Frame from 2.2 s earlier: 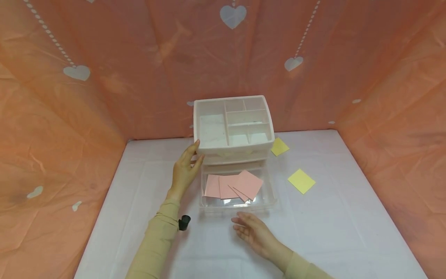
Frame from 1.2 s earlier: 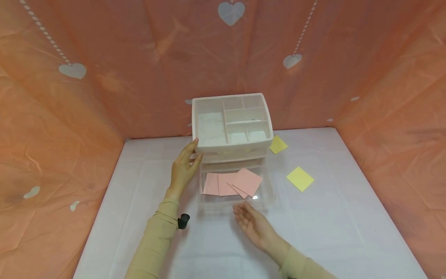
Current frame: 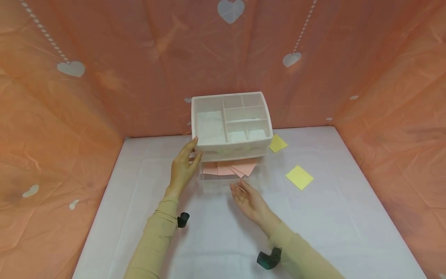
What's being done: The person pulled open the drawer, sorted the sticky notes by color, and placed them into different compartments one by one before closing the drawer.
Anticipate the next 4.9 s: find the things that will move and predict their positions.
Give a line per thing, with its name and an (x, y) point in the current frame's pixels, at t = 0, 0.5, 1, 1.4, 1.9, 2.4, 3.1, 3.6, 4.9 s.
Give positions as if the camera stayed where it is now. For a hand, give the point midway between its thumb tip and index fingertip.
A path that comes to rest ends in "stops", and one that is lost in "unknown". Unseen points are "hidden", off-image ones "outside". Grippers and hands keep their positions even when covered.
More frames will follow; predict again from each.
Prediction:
clear plastic drawer: (233, 174) (233, 169) (234, 165) stops
clear plastic drawer: hidden hidden (230, 173) (230, 173) (230, 173) (230, 173) (232, 173) (233, 174) (234, 181)
right hand: (237, 181) (240, 171) (240, 165) (239, 165) (240, 169) (240, 173) (239, 172) (241, 174) (239, 186)

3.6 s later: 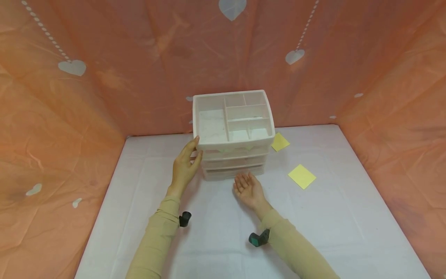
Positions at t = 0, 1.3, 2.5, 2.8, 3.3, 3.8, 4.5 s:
clear plastic drawer: (234, 173) (235, 180) (237, 187) stops
right hand: (243, 173) (241, 185) (243, 200) (242, 200) (241, 201) (242, 202) (242, 206)

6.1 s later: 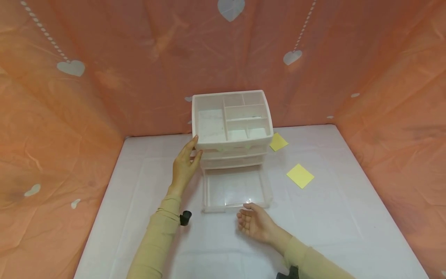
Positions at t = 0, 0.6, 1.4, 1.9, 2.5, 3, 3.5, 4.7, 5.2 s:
yellow sticky note: (300, 176) (300, 176) (300, 176) (299, 176) (299, 174) (300, 175) (301, 172) (295, 165) (283, 166)
right hand: (239, 208) (258, 178) (293, 157) (297, 166) (300, 177) (301, 178) (306, 173) (303, 163) (291, 164)

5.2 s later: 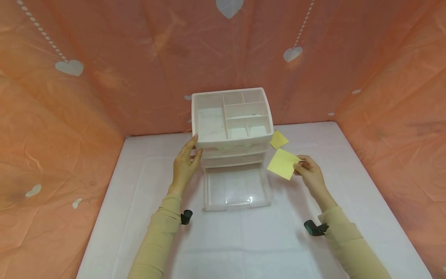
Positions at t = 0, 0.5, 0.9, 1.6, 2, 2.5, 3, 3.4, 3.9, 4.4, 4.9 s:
yellow sticky note: (284, 164) (268, 167) (252, 170) (232, 178) (229, 183) (228, 187) stops
right hand: (292, 162) (275, 163) (260, 163) (238, 170) (233, 175) (232, 178) (233, 181) (233, 183) (236, 179) (245, 169) (264, 158)

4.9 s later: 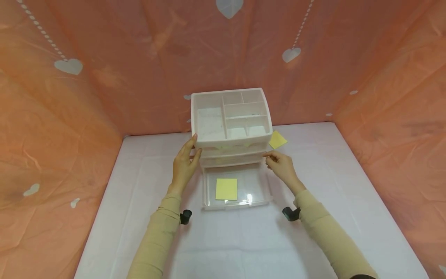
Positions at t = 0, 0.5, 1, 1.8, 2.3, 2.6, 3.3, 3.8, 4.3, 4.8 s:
right hand: (263, 157) (275, 153) (275, 155) (268, 155) (267, 154) (272, 156) (282, 146) (281, 146) (278, 148) (282, 145)

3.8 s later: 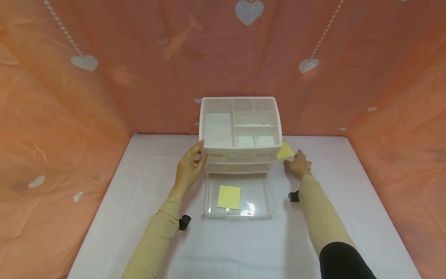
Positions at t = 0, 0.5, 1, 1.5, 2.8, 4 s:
yellow sticky note: (285, 151) (284, 152) (285, 150) (285, 150) (292, 157) (266, 186)
right hand: (290, 157) (287, 158) (291, 156) (290, 153) (301, 157) (273, 178)

